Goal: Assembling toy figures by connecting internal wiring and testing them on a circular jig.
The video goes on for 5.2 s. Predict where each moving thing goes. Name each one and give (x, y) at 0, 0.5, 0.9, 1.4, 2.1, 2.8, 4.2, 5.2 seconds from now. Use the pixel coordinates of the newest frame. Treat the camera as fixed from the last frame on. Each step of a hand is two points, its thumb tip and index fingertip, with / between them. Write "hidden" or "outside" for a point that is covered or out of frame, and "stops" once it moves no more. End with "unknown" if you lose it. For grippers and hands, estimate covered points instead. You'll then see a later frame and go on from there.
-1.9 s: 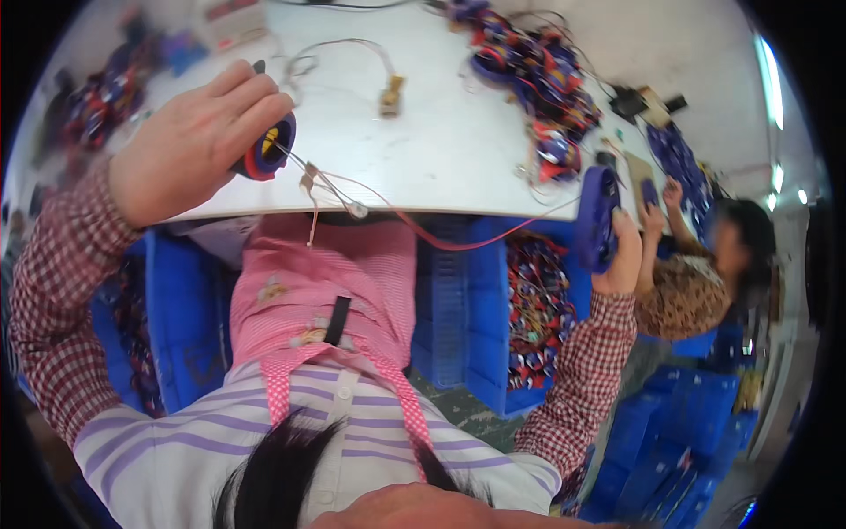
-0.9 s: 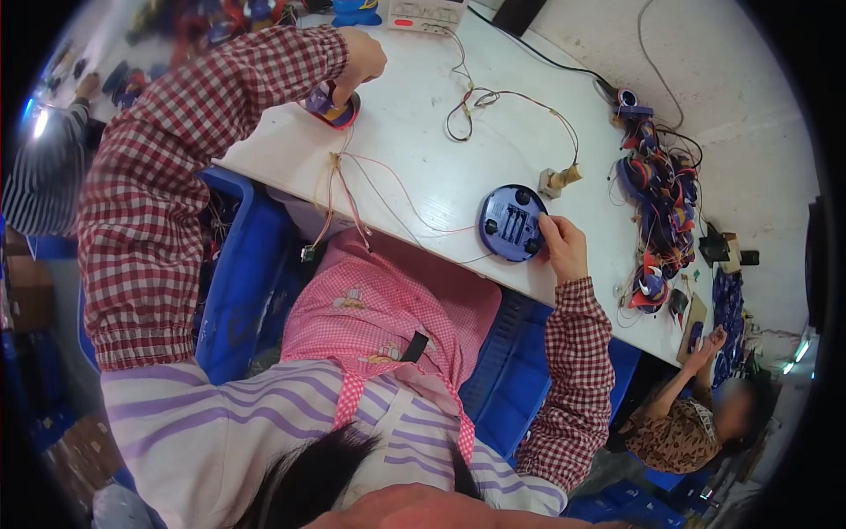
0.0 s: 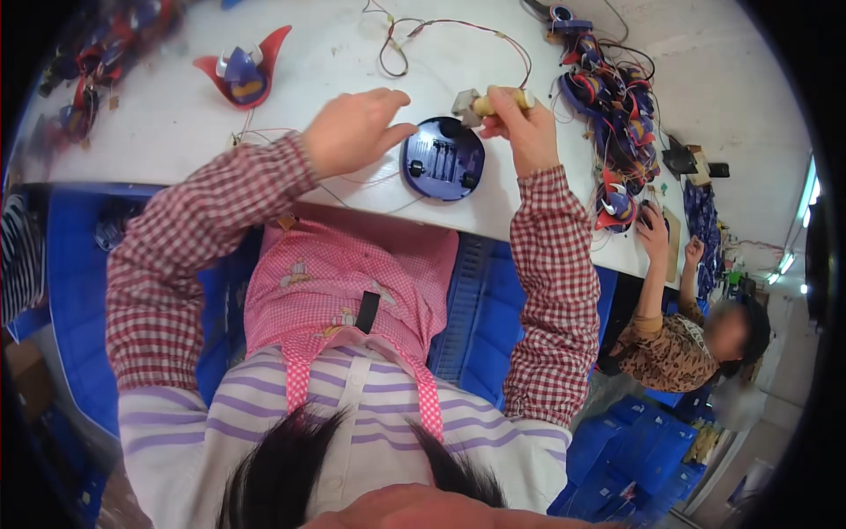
round purple toy base: (443, 159) (443, 158) (445, 163) (454, 213) stops
wired test plug with wooden handle: (486, 106) (458, 154) (459, 156) (470, 204) stops
wire harness with circuit boards: (238, 139) (238, 139) (238, 139) (238, 139) (273, 165) (270, 172) (248, 227) (244, 227)
left hand: (409, 123)/(403, 98) (421, 128)/(421, 117) (426, 129)/(426, 120) (192, 221)/(194, 204) (253, 261)/(242, 237) (286, 247)/(284, 227) (273, 271)/(275, 268) (274, 267)/(275, 266)
right hand: (489, 101)/(489, 98) (453, 157)/(464, 144) (451, 160)/(459, 149) (427, 290)/(436, 267) (259, 182)/(267, 165) (255, 172)/(266, 162) (295, 289)/(287, 279) (296, 286)/(292, 277)

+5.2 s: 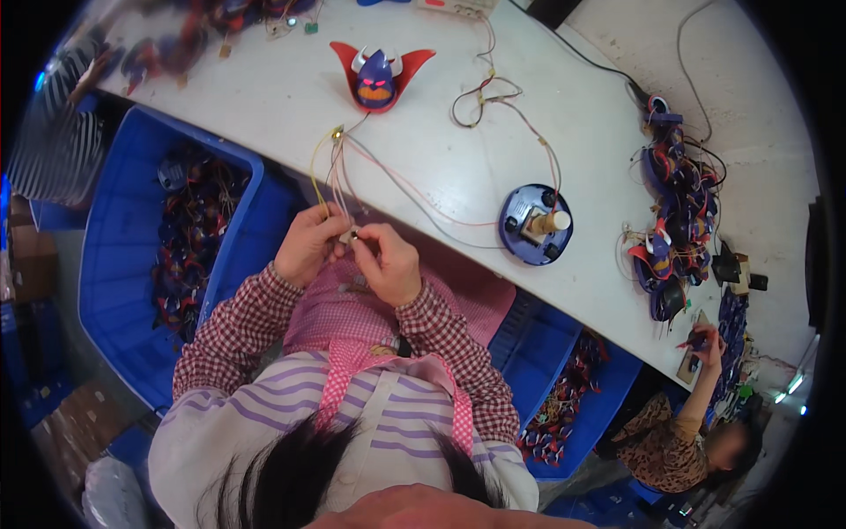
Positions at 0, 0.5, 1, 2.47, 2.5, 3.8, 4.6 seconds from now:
purple horned toy head with red collar: (375, 79) (375, 79) (375, 79) (375, 79) (375, 79) (488, 147) (258, 57)
round purple toy base: (535, 225) (535, 225) (535, 225) (535, 225) (535, 225) (535, 225) (306, 97)
wired test plug with wooden handle: (546, 224) (546, 224) (546, 224) (605, 186) (607, 186) (592, 191) (592, 191)
wire harness with circuit boards: (337, 172) (338, 174) (338, 168) (342, 146) (342, 146) (523, 197) (283, 189)
left hand: (347, 221)/(347, 221) (346, 221)/(344, 222) (343, 217)/(343, 217) (503, 256)/(518, 178) (495, 257)/(510, 178) (471, 160)/(477, 133) (290, 93)/(286, 39)
right hand: (361, 245)/(362, 235) (360, 245)/(361, 235) (358, 242)/(358, 233) (602, 187)/(609, 187) (606, 181)/(611, 182) (526, 200)/(529, 200) (439, 132)/(451, 103)

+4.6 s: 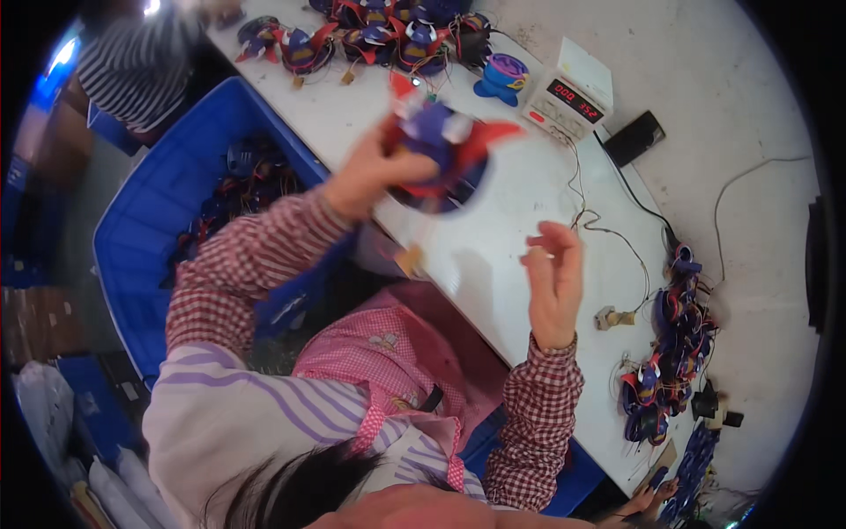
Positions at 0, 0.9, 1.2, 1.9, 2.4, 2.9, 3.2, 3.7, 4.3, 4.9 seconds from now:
purple horned toy head with red collar: (434, 139) (303, 61) (414, 113) hidden hidden hidden hidden hidden hidden hidden
wired test plug with wooden handle: (613, 319) (613, 319) (613, 319) (613, 319) (613, 319) (613, 319) (613, 319) (613, 319) (567, 324) (563, 320)
purple horned toy head with red collar: (645, 384) (645, 384) (645, 384) (632, 392) (598, 383) (405, 158) (458, 175) (470, 174) stops
round purple toy base: hidden (630, 395) (630, 395) (617, 404) (589, 440) (541, 333) (552, 320) (557, 319) (551, 319) (549, 319)
wire harness with circuit boards: hidden hidden hidden hidden (602, 384) (420, 220) (447, 227) stops
left hand: (430, 171)/(433, 114) (287, 89)/(288, 77) (438, 267)/(464, 247) (613, 382)/(639, 380) (554, 357)/(621, 366) (384, 152)/(428, 149) (442, 167)/(468, 169) (504, 253)/(524, 236) (546, 288)/(547, 278) (547, 285)/(551, 275)
right hand: (528, 250)/(542, 229) (557, 343)/(562, 336) (634, 415)/(630, 416) (618, 413)/(617, 408) (597, 455)/(600, 439) (553, 356)/(552, 342) (561, 341)/(557, 334) (611, 315)/(624, 310) (558, 329)/(574, 320) (553, 317)/(563, 313)

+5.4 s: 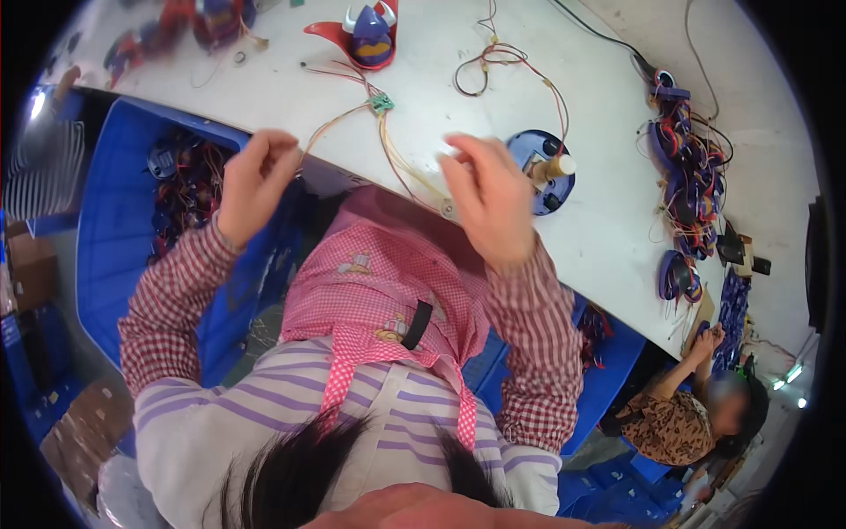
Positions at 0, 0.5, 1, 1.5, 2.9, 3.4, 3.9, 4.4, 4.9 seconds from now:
left hand: (294, 160)/(293, 145) (305, 193)/(302, 162) (311, 176)/(317, 170) (324, 187)/(328, 180) (351, 190)/(363, 187) (353, 191)/(364, 186) unknown
right hand: (457, 164)/(460, 144) (388, 100)/(405, 108) (392, 92)/(408, 104) (339, 190)/(340, 175) unknown

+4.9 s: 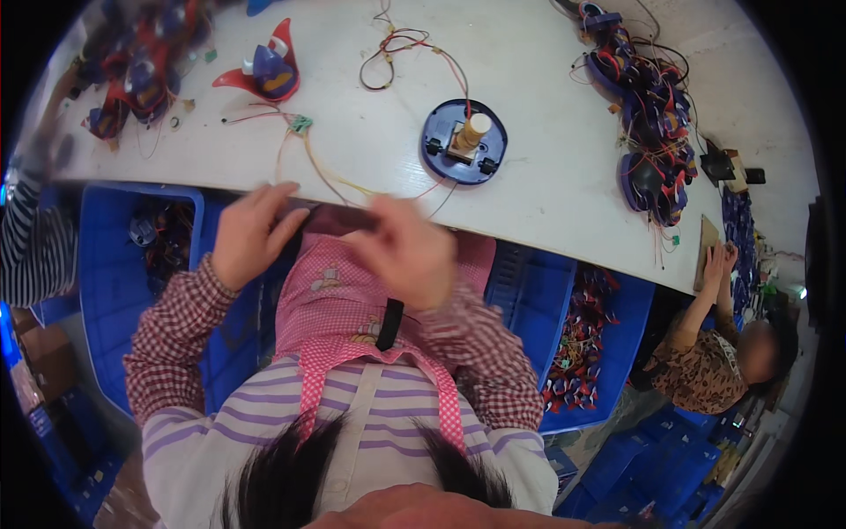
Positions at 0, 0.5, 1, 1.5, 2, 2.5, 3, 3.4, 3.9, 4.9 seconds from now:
wired test plug with wooden handle: (469, 136) (481, 136) (553, 123) stops
purple horned toy head with red collar: (271, 71) (271, 71) (271, 71) (299, 60) (387, 74) (440, 89) (98, 259) (186, 284) hidden hidden
round purple toy base: (463, 142) (470, 136) (452, 140) (452, 140) (452, 140) (426, 138) (123, 259) (202, 296) hidden hidden
wire harness with circuit boards: (300, 126) (300, 126) (300, 126) (305, 123) (449, 122) (413, 184) (135, 251) hidden hidden hidden
left hand: (304, 216)/(302, 186) (469, 186)/(466, 104) (325, 159)/(302, 127) (307, 78)/(270, 58) (390, 106)/(397, 80) (427, 133)/(413, 91) (114, 268)/(107, 251) (196, 300)/(188, 278) (199, 303)/(189, 282) (632, 196)/(658, 174)
right hand: (364, 227)/(381, 197) (456, 146)/(470, 123) (552, 109)/(564, 106) (306, 131)/(313, 108) (451, 124)/(459, 114) (466, 103)/(473, 81) (284, 164)/(277, 139) (322, 188)/(319, 170) (382, 197)/(384, 174) (644, 205)/(631, 210)

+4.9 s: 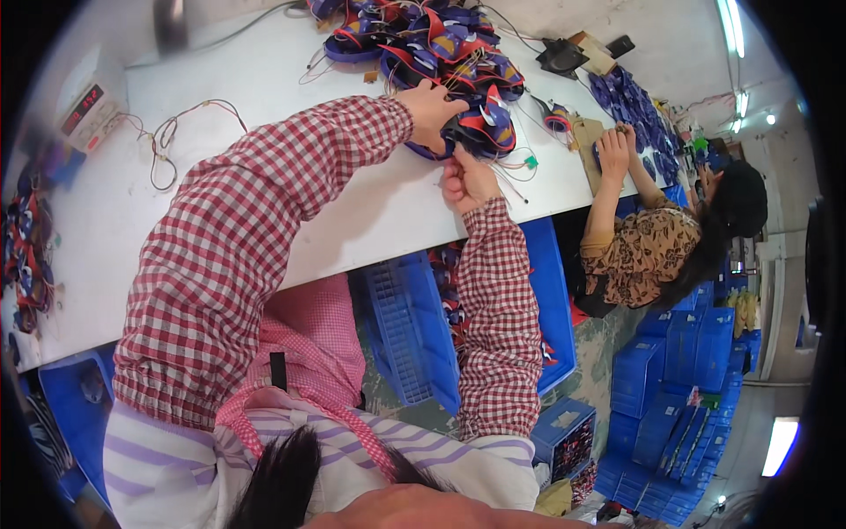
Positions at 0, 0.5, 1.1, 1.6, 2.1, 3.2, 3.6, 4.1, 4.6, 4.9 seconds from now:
purple horned toy head with red collar: (443, 116) (455, 128) (370, 167) (313, 221) (212, 240) (113, 307) (84, 281) (91, 278) (89, 261) (92, 253)
round purple toy base: (431, 143) (421, 147) (440, 188) (452, 189) (456, 235) (360, 244) (216, 200) (216, 200) (226, 206) (224, 220)
purple and red toy figure with base: (486, 128) (486, 128) (486, 128) (486, 128) (486, 128) (486, 128) (486, 128) (426, 163) (392, 186) (392, 186)
left hand: (432, 147)/(456, 106) (465, 138)/(471, 116) (351, 125)/(372, 130) (279, 190)/(320, 186) (163, 238)/(218, 215) (83, 321)/(105, 289) (70, 298)/(77, 271) (71, 293)/(88, 265) (84, 275)/(91, 245) (89, 259)/(97, 234)
right hand: (458, 146)/(448, 159) (459, 153)/(448, 164) (468, 185)/(467, 188) (467, 180)/(460, 179) (441, 205)/(434, 202) (330, 208)/(325, 198) (270, 170)/(273, 155) (389, 157)/(411, 126) (223, 197)/(233, 183) (220, 204)/(225, 188)

